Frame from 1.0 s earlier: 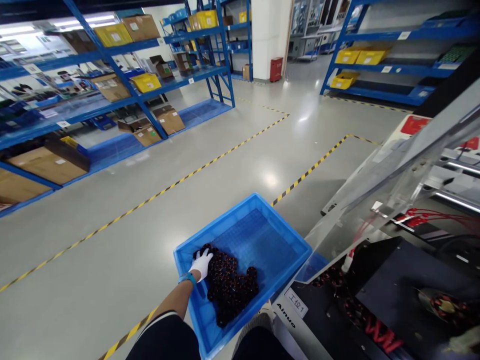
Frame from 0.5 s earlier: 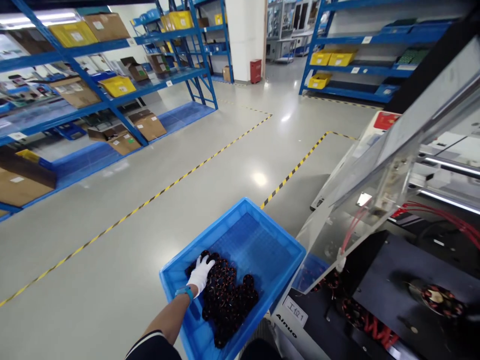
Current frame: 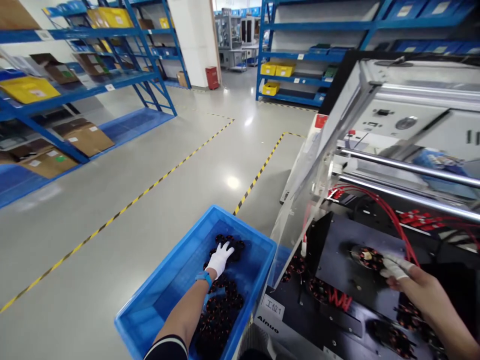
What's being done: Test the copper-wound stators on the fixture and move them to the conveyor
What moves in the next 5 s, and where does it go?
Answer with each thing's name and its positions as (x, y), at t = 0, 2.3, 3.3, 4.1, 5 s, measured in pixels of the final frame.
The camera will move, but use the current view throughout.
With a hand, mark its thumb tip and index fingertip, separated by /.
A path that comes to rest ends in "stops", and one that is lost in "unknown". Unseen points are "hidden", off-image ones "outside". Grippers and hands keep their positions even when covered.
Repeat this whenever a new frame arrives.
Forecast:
copper-wound stator: hidden (352, 350) hidden (378, 254) (377, 253)
white test clip with red leads: hidden (408, 280) (420, 286) (398, 276) (384, 262)
white test clip with red leads: hidden (421, 288) (421, 288) (395, 284) (365, 267)
left hand: (220, 262)/(233, 250) (350, 355)/(346, 328) (383, 341)/(386, 345) (350, 251)/(368, 247) (383, 269)/(385, 269)
right hand: (387, 266)/(385, 263) outside/(391, 350) (474, 338)/(475, 318) (417, 254)/(407, 251) (408, 246)/(402, 247)

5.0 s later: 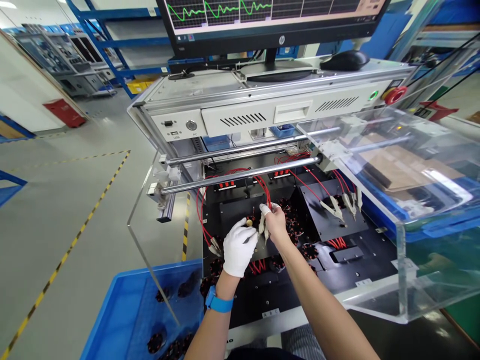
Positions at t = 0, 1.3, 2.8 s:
left hand: (255, 233)/(257, 231) (255, 234)/(257, 232) (220, 235)/(216, 226)
right hand: (262, 205)/(264, 205) (271, 210)/(271, 213) (248, 234)/(245, 240)

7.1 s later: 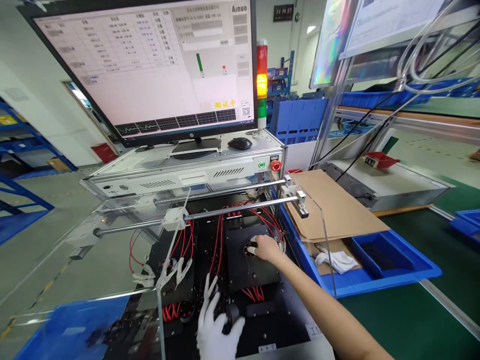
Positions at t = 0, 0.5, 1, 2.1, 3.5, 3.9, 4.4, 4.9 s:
copper-wound stator: (229, 316) (253, 249) stops
white test clip with red leads: (282, 251) (282, 251) (282, 251) hidden hidden (280, 265) (268, 254) (258, 255)
white test clip with red leads: (284, 247) (284, 247) (284, 247) hidden hidden (286, 267) (271, 256) (278, 249)
left hand: (234, 317)/(231, 318) (256, 256)/(254, 251) (258, 279)/(263, 276) (246, 261)/(246, 255) (255, 268)/(262, 267) (262, 264)/(268, 264) (264, 264)/(267, 263) (263, 262)/(264, 259)
right hand: (251, 247)/(252, 241) outside/(341, 346) unknown

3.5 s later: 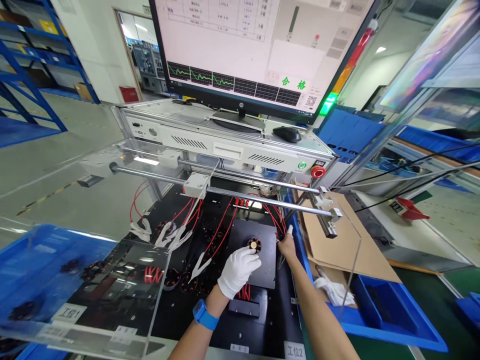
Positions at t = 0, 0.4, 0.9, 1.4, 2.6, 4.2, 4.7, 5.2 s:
clear acrylic sliding cover: (101, 230) (101, 230) (101, 230) (101, 230) (101, 230) (89, 236) (265, 256) (265, 256)
white test clip with red leads: (141, 230) (141, 230) (141, 230) (141, 230) (141, 230) (141, 230) (141, 230) (147, 218)
white test clip with red leads: (179, 239) (179, 239) (179, 239) (179, 239) (179, 239) (179, 239) (179, 239) (192, 224)
white test clip with red leads: (200, 266) (200, 266) (200, 266) (200, 266) (213, 258) (243, 253) stops
white test clip with red leads: hidden (276, 269) (273, 255) (260, 253) stops
white test clip with red leads: hidden (282, 273) (276, 258) (283, 254) (277, 252) stops
left hand: (258, 263)/(264, 266) (265, 263)/(271, 265) (266, 263)/(269, 263) (266, 261)/(268, 259) (219, 261)/(222, 254) outside (175, 307)/(182, 305) (144, 210)/(138, 196)

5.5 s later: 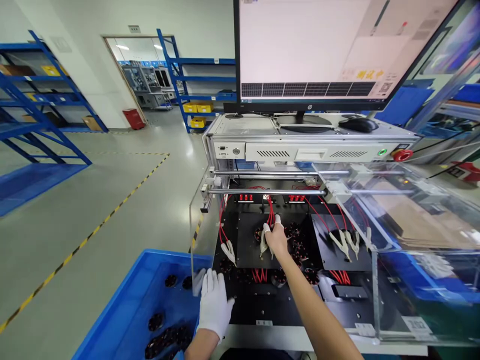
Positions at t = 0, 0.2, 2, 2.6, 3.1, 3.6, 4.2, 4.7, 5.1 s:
white test clip with red leads: (263, 242) (264, 240) (304, 237) (288, 233) (279, 234) (284, 231) (280, 230) (280, 227) (279, 225)
white test clip with red leads: (271, 245) (271, 245) (312, 236) (293, 232) (284, 243) (288, 241) (282, 242) stops
left hand: (226, 292)/(222, 268) (226, 303)/(231, 282) (252, 244)/(260, 234) (266, 247)/(269, 246) (268, 245)/(271, 241) (277, 247)/(279, 248) (269, 246)/(273, 248) (269, 244)/(271, 245) (268, 243)/(270, 242)

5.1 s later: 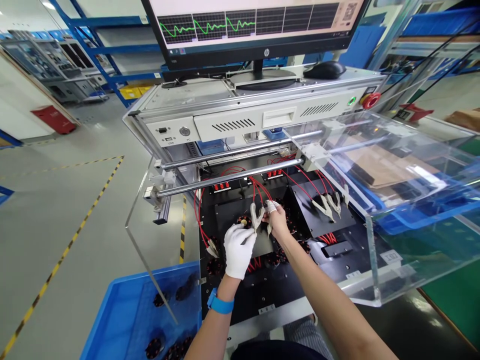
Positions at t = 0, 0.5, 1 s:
left hand: (253, 234)/(255, 231) (235, 245)/(237, 239) (217, 242)/(216, 237)
right hand: (266, 202)/(266, 203) (268, 202)/(270, 200) (239, 239)/(234, 240)

